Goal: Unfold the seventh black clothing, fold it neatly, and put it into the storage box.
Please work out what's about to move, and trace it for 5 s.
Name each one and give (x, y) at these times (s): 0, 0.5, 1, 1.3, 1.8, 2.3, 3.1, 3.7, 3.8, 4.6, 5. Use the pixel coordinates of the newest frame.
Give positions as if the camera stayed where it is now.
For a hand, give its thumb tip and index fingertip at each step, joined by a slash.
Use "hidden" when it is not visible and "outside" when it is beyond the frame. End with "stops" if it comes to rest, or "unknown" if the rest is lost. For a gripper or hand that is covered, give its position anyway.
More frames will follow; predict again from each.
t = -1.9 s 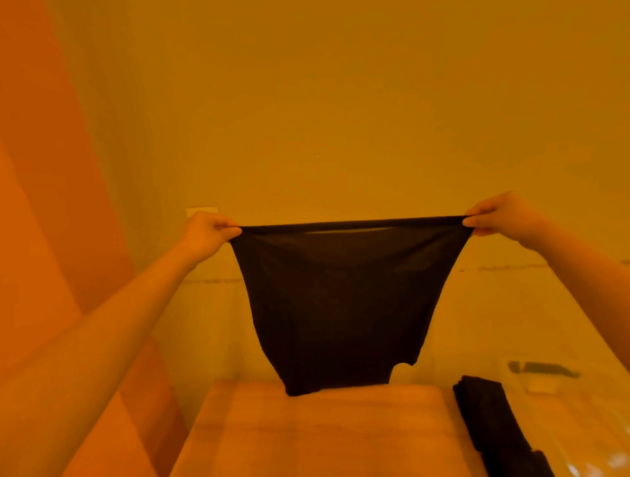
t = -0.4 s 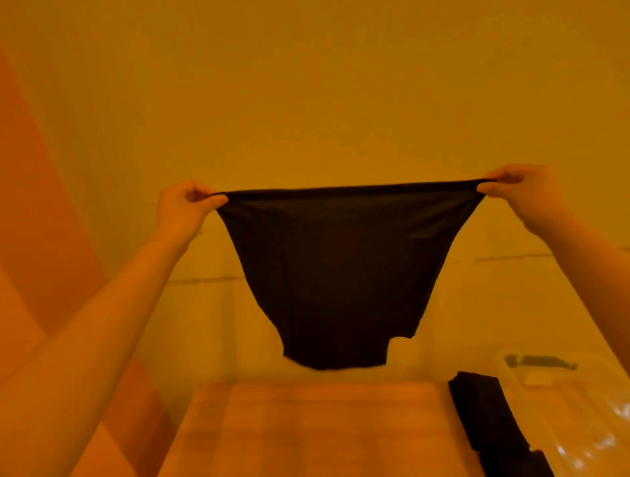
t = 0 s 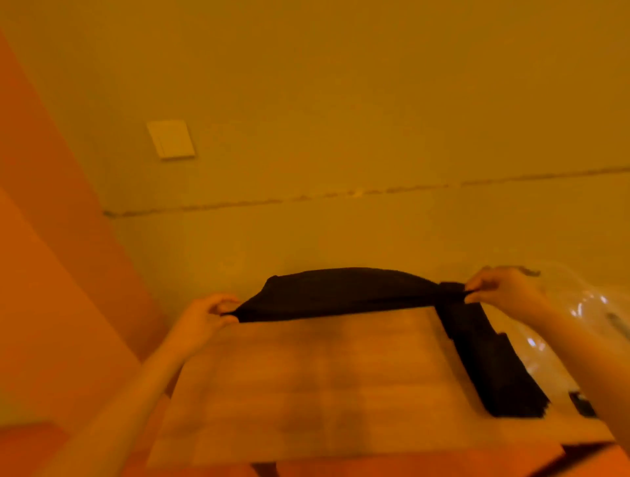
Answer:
black sleeveless top: (343, 293) (339, 348) (337, 396) (334, 393) (334, 419) (337, 385) (336, 331) (340, 378) (341, 379) (342, 372) (342, 368)

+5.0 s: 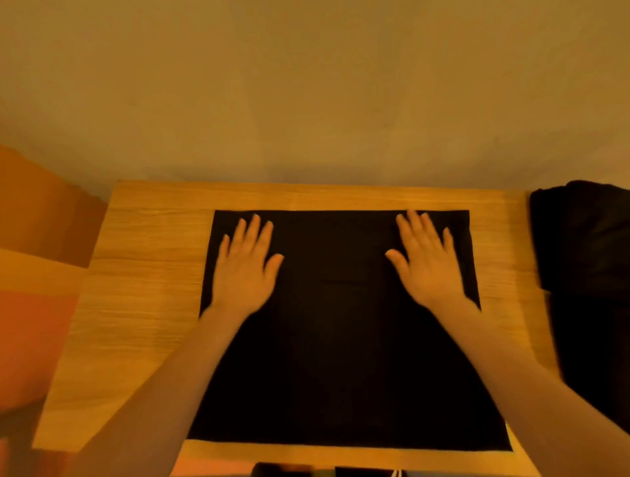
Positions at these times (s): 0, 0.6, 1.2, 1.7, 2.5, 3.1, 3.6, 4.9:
black sleeveless top: (345, 320) (343, 326) (344, 336) (338, 346) (339, 440) hidden outside (352, 291)
left hand: (279, 254)/(266, 221) (291, 357)/(278, 315) (258, 430)/(245, 377) (226, 457)/(218, 404) (77, 378)/(92, 371) unknown
right hand: (392, 248)/(403, 213) (376, 359)/(386, 322) (406, 435)/(420, 385) (473, 468)/(488, 412) outside unknown

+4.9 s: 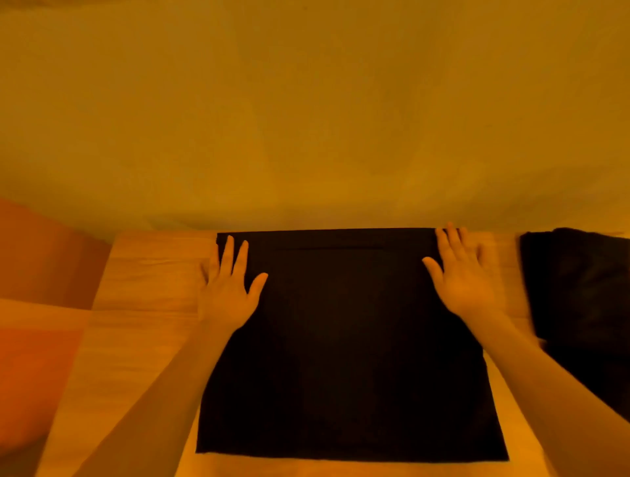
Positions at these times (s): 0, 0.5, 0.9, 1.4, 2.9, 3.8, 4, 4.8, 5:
black sleeveless top: (345, 339) (345, 340) (347, 346) (348, 358) (353, 400) (354, 370) (352, 356) (349, 348) (349, 348)
left hand: (261, 271)/(240, 241) (280, 344)/(265, 308) (287, 431)/(275, 383) (274, 456)/(258, 404) outside (224, 333)/(227, 328) (230, 306)/(228, 302) (333, 358)/(321, 315) (282, 340)/(265, 299)
right hand: (427, 255)/(443, 227) (420, 329)/(441, 297) (379, 429)/(385, 384) (414, 454)/(426, 396) outside (482, 336)/(472, 314) (470, 302)/(469, 299) (360, 345)/(368, 311) (402, 326)/(415, 286)

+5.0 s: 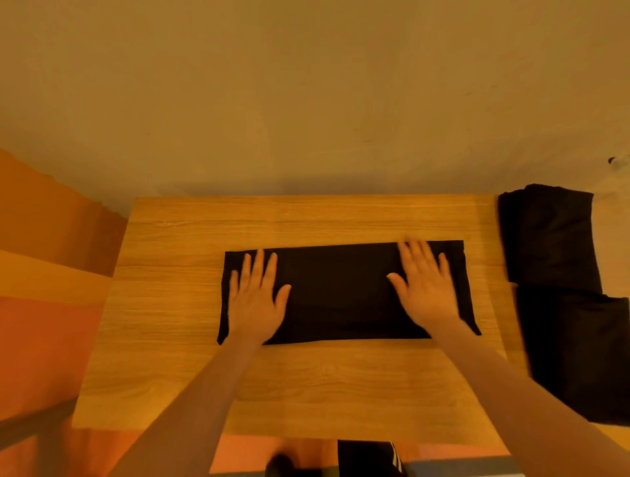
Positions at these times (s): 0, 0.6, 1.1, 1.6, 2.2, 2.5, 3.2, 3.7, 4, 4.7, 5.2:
black sleeveless top: (345, 292) (343, 287) (339, 303) (337, 305) (336, 307) (342, 326) (352, 325) (350, 302) (350, 294) stops
left hand: (286, 284)/(271, 253) (307, 270)/(274, 246) (295, 232)/(295, 200) (328, 293)/(325, 255) (292, 446)/(323, 405) (300, 447)/(320, 435) (317, 278)/(321, 270) (317, 243)/(318, 241) (319, 230)/(317, 230) (346, 269)/(329, 233) (315, 361)/(315, 335)
right hand: (391, 271)/(403, 239) (401, 277)/(407, 247) (380, 347)/(410, 323) (373, 355)/(387, 324) (385, 455)/(366, 399) (394, 453)/(365, 428) (401, 281)/(390, 282) (392, 253)/(391, 252) (391, 239)/(395, 235) (365, 262)/(380, 234) (370, 370)/(369, 335)

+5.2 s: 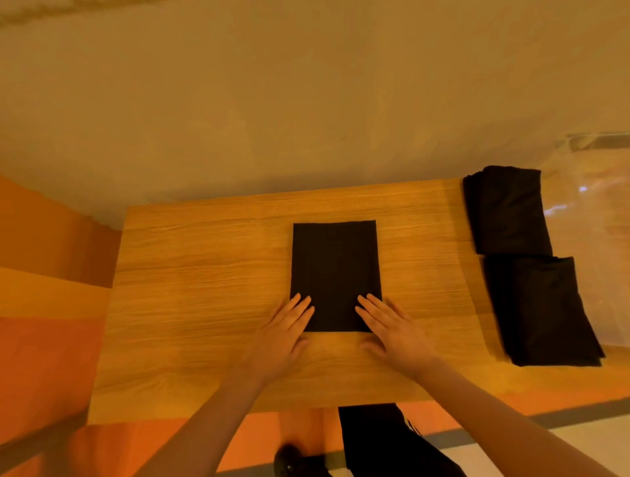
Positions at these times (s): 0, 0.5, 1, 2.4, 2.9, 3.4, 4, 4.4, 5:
black sleeveless top: (336, 275) (337, 277) (347, 290) (350, 279) (350, 278) (346, 279) (352, 275) (368, 278) (447, 308)
left hand: (310, 341)/(309, 318) (308, 327)/(315, 302) (311, 293)/(314, 287) (309, 262)/(301, 261) (344, 280)/(320, 256) (321, 273)/(289, 256) (337, 263)/(324, 267) (362, 265)/(359, 254) (433, 257)/(441, 241)
right hand: (360, 343)/(358, 314) (374, 318)/(357, 302) (390, 288)/(379, 283) (387, 258)/(394, 268) (361, 275)/(369, 247) (365, 281)/(363, 257) (363, 286)/(366, 253) (384, 279)/(404, 232) (481, 334)/(463, 313)

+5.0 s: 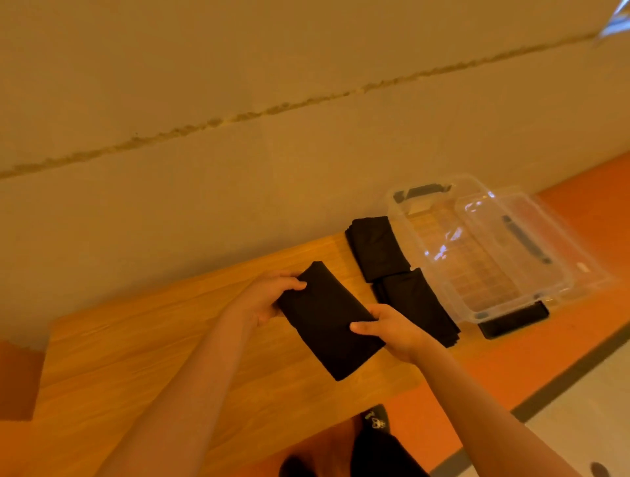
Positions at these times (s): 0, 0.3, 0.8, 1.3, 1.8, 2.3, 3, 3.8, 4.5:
black sleeveless top: (329, 320) (387, 267) (458, 222) (420, 239) (414, 238) (428, 229) (428, 229) (428, 229) hidden
stack of folded black clothes: (418, 305) (418, 305) (418, 305) (418, 305) (418, 305) (418, 305) (414, 311) (408, 245) (464, 222)
left hand: (306, 284)/(312, 273) (369, 225)/(375, 219) (391, 240)/(373, 224) (392, 252)/(372, 234) (392, 254)/(373, 236) (388, 283)/(363, 273) (422, 299)/(398, 304) (405, 230)/(405, 230) (467, 202)/(454, 206)
right hand: (346, 328)/(340, 319) (409, 255)/(393, 262) (462, 209)/(453, 210) (430, 234)/(436, 214) (405, 246)/(405, 225) (440, 227)/(437, 203) (420, 322)/(424, 300) (462, 243)/(434, 215) (497, 223)/(467, 218)

